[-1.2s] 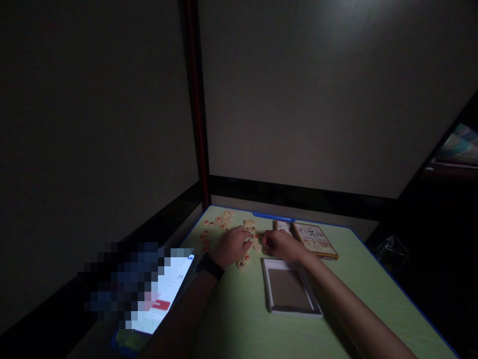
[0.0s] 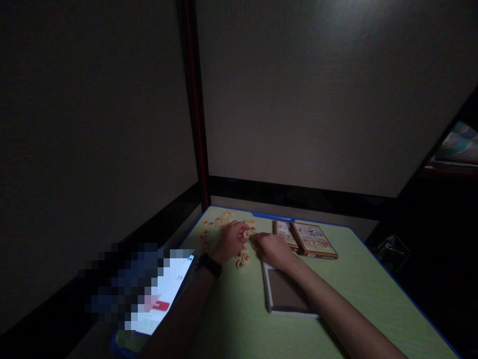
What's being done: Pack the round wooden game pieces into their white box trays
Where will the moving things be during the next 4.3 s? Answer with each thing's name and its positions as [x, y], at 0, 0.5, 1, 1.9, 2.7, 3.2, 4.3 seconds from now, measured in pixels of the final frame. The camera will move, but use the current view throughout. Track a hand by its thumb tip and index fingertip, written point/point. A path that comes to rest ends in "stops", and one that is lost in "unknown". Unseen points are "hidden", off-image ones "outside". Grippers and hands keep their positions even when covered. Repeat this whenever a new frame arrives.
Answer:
left hand: [242, 237]/[249, 231] [244, 241]/[251, 238] [249, 244]/[249, 245] [220, 226]/[224, 228] [234, 233]/[240, 231] [238, 237]/[245, 240] [221, 227]/[225, 227]
right hand: [259, 246]/[255, 246] [264, 246]/[257, 252] [271, 236]/[262, 239] [249, 228]/[239, 229] [255, 227]/[248, 227] [252, 231]/[246, 235] [254, 232]/[244, 235]

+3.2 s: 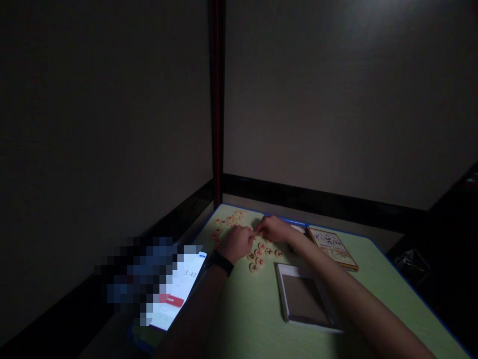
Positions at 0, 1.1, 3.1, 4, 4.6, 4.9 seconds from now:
left hand: [250, 238]/[257, 241] [233, 226]/[237, 226] unknown
right hand: [264, 233]/[257, 236] [266, 234]/[255, 236] [249, 226]/[238, 222] [237, 221]/[233, 224] [250, 222]/[242, 225] [244, 219]/[240, 220]

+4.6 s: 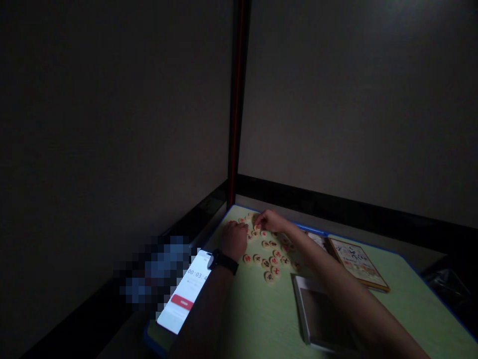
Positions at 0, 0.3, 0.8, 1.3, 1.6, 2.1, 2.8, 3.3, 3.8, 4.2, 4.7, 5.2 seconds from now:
round wooden game piece: hidden hidden hidden hidden hidden hidden hidden hidden hidden hidden [259, 217] [305, 271]
left hand: [243, 232]/[249, 231] [241, 231]/[245, 233] [242, 230]/[247, 227] [244, 230]/[248, 225] [237, 235]/[243, 233] [239, 239]/[245, 239] [240, 232]/[244, 234] [240, 228]/[242, 230] [239, 226]/[241, 228] [242, 223]/[243, 228] [258, 238]/[261, 237] [257, 242]/[261, 240]
right hand: [264, 227]/[255, 228] [258, 223]/[253, 223] [264, 223]/[257, 224] [260, 219]/[255, 218] [262, 219]/[257, 221] [267, 220]/[262, 222] [261, 217]/[254, 218] [252, 221]/[245, 223] [253, 219]/[247, 222] [256, 222]/[255, 222] [265, 222]/[260, 221] [311, 279]/[300, 271]

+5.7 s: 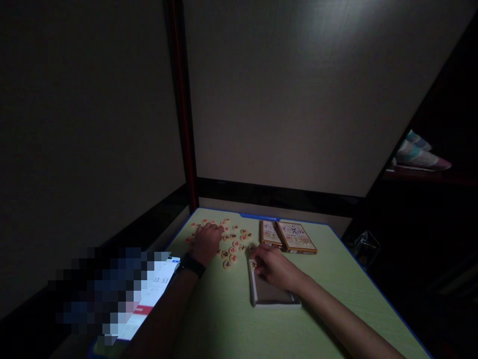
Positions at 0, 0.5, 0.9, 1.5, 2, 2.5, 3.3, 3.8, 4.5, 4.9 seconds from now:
round wooden game piece: hidden hidden [246, 240] [256, 256] [254, 262] stops
left hand: [218, 235]/[223, 233] [232, 231]/[237, 230] [249, 243]/[249, 238] [246, 245]/[247, 250] [229, 233]/[234, 234] [239, 249]/[245, 250] [207, 224]/[210, 223] [188, 227]/[192, 224] [193, 228]/[199, 223] [199, 232]/[203, 232]
right hand: [261, 270]/[251, 263] [257, 268]/[245, 257] [261, 262]/[252, 246] [255, 260]/[252, 254] [252, 268]/[247, 258] [254, 267]/[247, 259] [256, 260]/[248, 250] [230, 222]/[225, 224] [228, 219]/[226, 219] [252, 238]/[243, 233]

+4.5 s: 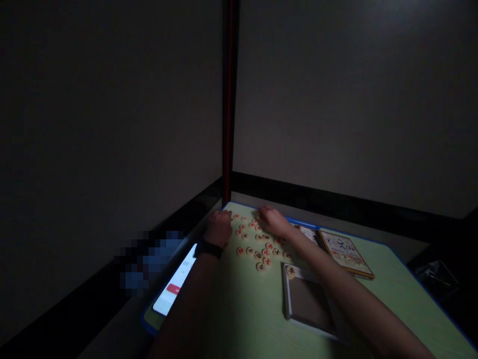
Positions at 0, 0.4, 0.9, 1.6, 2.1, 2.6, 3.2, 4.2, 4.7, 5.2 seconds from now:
round wooden game piece: hidden [287, 240] [300, 278] [298, 276] hidden hidden hidden [299, 276] stops
round wooden game piece: hidden hidden [236, 217] [287, 244] [302, 270] stops
left hand: [226, 221]/[231, 217] [232, 226]/[235, 226] [234, 223]/[235, 222] [284, 247]/[289, 240] [302, 279]/[299, 261] [288, 276]/[289, 275] [288, 272]/[291, 266] [230, 230]/[230, 229] [238, 237]/[239, 232] [244, 230]/[247, 236]
right hand: [260, 217]/[258, 216] [291, 244]/[280, 237] [308, 285]/[294, 278] [307, 277]/[294, 262] [301, 276]/[294, 266] [299, 279]/[293, 272] [300, 279]/[295, 268] [315, 268]/[308, 265] [314, 268]/[307, 267] [282, 234]/[278, 235]

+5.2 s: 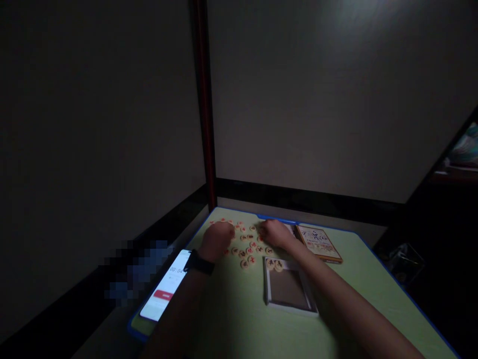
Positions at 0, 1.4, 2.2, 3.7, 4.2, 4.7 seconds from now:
round wooden game piece: hidden [254, 225] [277, 282] hidden hidden hidden
left hand: [229, 232]/[232, 237] [247, 226]/[251, 223] [271, 252]/[267, 251] [276, 273]/[273, 265] [268, 239]/[263, 247] [263, 237]/[261, 247]
right hand: [265, 232]/[262, 234] [256, 229]/[250, 221] [280, 290]/[276, 284] [277, 273]/[267, 256] [276, 278]/[272, 271] [272, 280]/[268, 270]

